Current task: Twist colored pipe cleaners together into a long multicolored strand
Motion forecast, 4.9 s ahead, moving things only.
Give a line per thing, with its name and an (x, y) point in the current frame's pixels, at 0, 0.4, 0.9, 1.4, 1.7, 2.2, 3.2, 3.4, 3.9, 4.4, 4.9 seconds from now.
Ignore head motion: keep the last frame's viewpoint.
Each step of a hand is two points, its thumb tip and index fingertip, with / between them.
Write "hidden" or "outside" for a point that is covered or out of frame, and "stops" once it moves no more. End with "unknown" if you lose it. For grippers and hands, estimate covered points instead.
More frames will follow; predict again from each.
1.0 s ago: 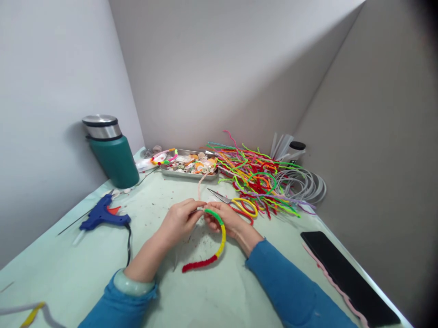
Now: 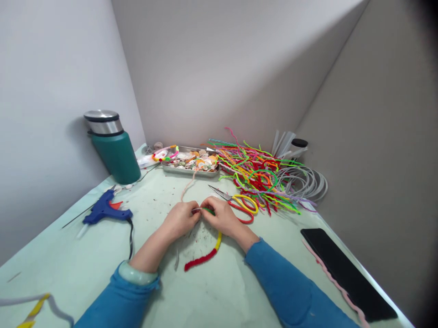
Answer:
long peach pipe cleaner: (186, 189) (189, 190) (187, 194) (185, 194) (183, 195) (191, 213) (191, 200) (192, 198) (195, 199) (192, 190) (182, 206)
left hand: (198, 212)/(199, 215) (203, 212)/(199, 220) (206, 207)/(201, 215) (204, 203)/(202, 208) (202, 203)/(201, 209) (203, 207)/(204, 210) (200, 199)/(201, 213) (199, 199)/(196, 206) (204, 200)/(205, 203) (195, 196)/(203, 188) (184, 190)/(195, 185)

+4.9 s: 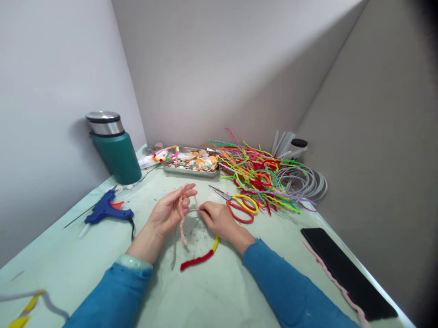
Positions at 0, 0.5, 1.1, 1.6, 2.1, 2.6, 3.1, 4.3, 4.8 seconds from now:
long peach pipe cleaner: (181, 205) (189, 202) (191, 205) (188, 200) (190, 198) (194, 198) (193, 201) stops
left hand: (183, 190)/(194, 184) (184, 183)/(199, 188) (203, 208)/(202, 194) (197, 205)/(196, 204) (197, 205)/(199, 202) (196, 206)/(201, 203) (198, 207)/(200, 209) (201, 205)/(199, 212) (200, 205)/(193, 217)
right hand: (202, 213)/(200, 214) (203, 211)/(201, 213) (206, 206)/(203, 206) (204, 208)/(203, 208) stops

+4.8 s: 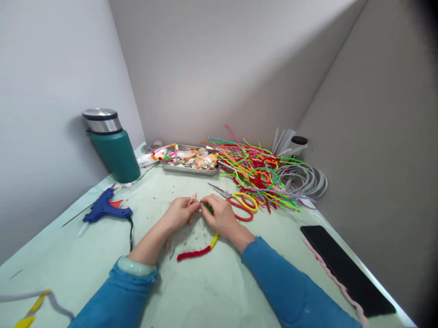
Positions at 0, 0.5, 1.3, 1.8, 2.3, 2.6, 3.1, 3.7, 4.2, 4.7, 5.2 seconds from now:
long peach pipe cleaner: (192, 200) (192, 201) (187, 210) (192, 219) (194, 215) (193, 208) (194, 197) (188, 191) (172, 202) (189, 201) (186, 198)
left hand: (201, 204)/(194, 216) (201, 203)/(195, 214) (193, 186)/(203, 207) (198, 195)/(205, 207) (201, 197)/(200, 202) (207, 211)/(201, 211) (199, 195)/(202, 201) (191, 191)/(200, 186) (173, 179)/(197, 183) (204, 205)/(208, 198) (196, 206)/(200, 197)

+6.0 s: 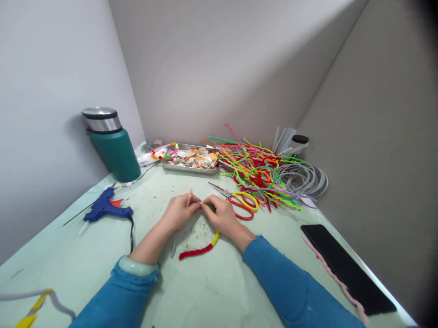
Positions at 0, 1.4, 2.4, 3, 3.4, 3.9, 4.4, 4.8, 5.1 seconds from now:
long peach pipe cleaner: (189, 199) (189, 207) (192, 213) (193, 216) (193, 210) (180, 188) (177, 198) (175, 192) (173, 193)
left hand: (201, 205)/(201, 205) (195, 188)/(196, 191) (201, 202)/(200, 193) (206, 206)/(205, 201) (206, 204)/(200, 200) (191, 188)/(195, 188) (204, 204)/(202, 205) (201, 201)/(197, 208) (202, 203)/(197, 209)

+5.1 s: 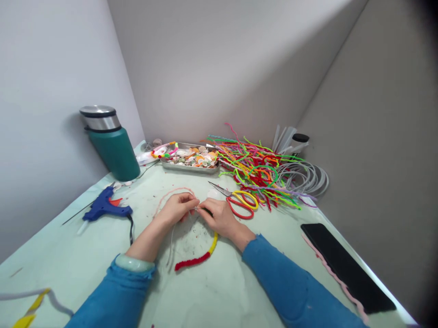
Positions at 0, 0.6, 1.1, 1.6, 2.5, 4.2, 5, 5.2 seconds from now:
headband wrapped in red, yellow and green pipe cleaners: (216, 239) (216, 235) (216, 234) (216, 234) (212, 229) (213, 230) (217, 219) (217, 221)
left hand: (202, 201)/(197, 207) (199, 202)/(202, 200) stops
right hand: (200, 211)/(198, 213) (203, 205)/(202, 208) (203, 204)/(204, 207) (203, 204)/(204, 205) (200, 200)/(204, 200) (202, 199)/(205, 201) (356, 302)/(358, 311) (345, 292)/(350, 302)

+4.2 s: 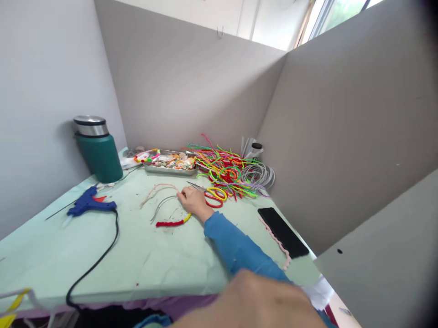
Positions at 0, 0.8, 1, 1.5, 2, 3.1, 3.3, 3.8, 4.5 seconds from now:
headband wrapped in red, yellow and green pipe cleaners: (189, 217) (192, 209) (192, 210) (193, 209) (193, 208) (195, 211) (194, 215) (195, 221) (196, 226)
long peach pipe cleaner: (160, 188) (160, 186) (159, 186) (159, 188) (159, 187) (158, 188) (157, 193) (156, 193) (151, 202)
crinkled light pink pipe cleaner: (276, 241) (272, 237) (266, 234) (249, 198) (250, 189) (243, 186) stops
left hand: (286, 312)/(286, 313) (173, 196)/(172, 198) (173, 197)/(172, 199) (173, 196)/(172, 200) (173, 196)/(172, 200) (175, 199)/(178, 201) (175, 202)/(179, 204) (180, 200)/(181, 202) (179, 205)/(180, 210)
right hand: (180, 192)/(183, 194) (280, 246)/(282, 253) (274, 242)/(277, 248) (253, 203)/(253, 207) (240, 204)/(240, 208) (194, 202)/(194, 200) (193, 206)/(191, 205) (195, 206)/(193, 208) (192, 209)/(191, 212)

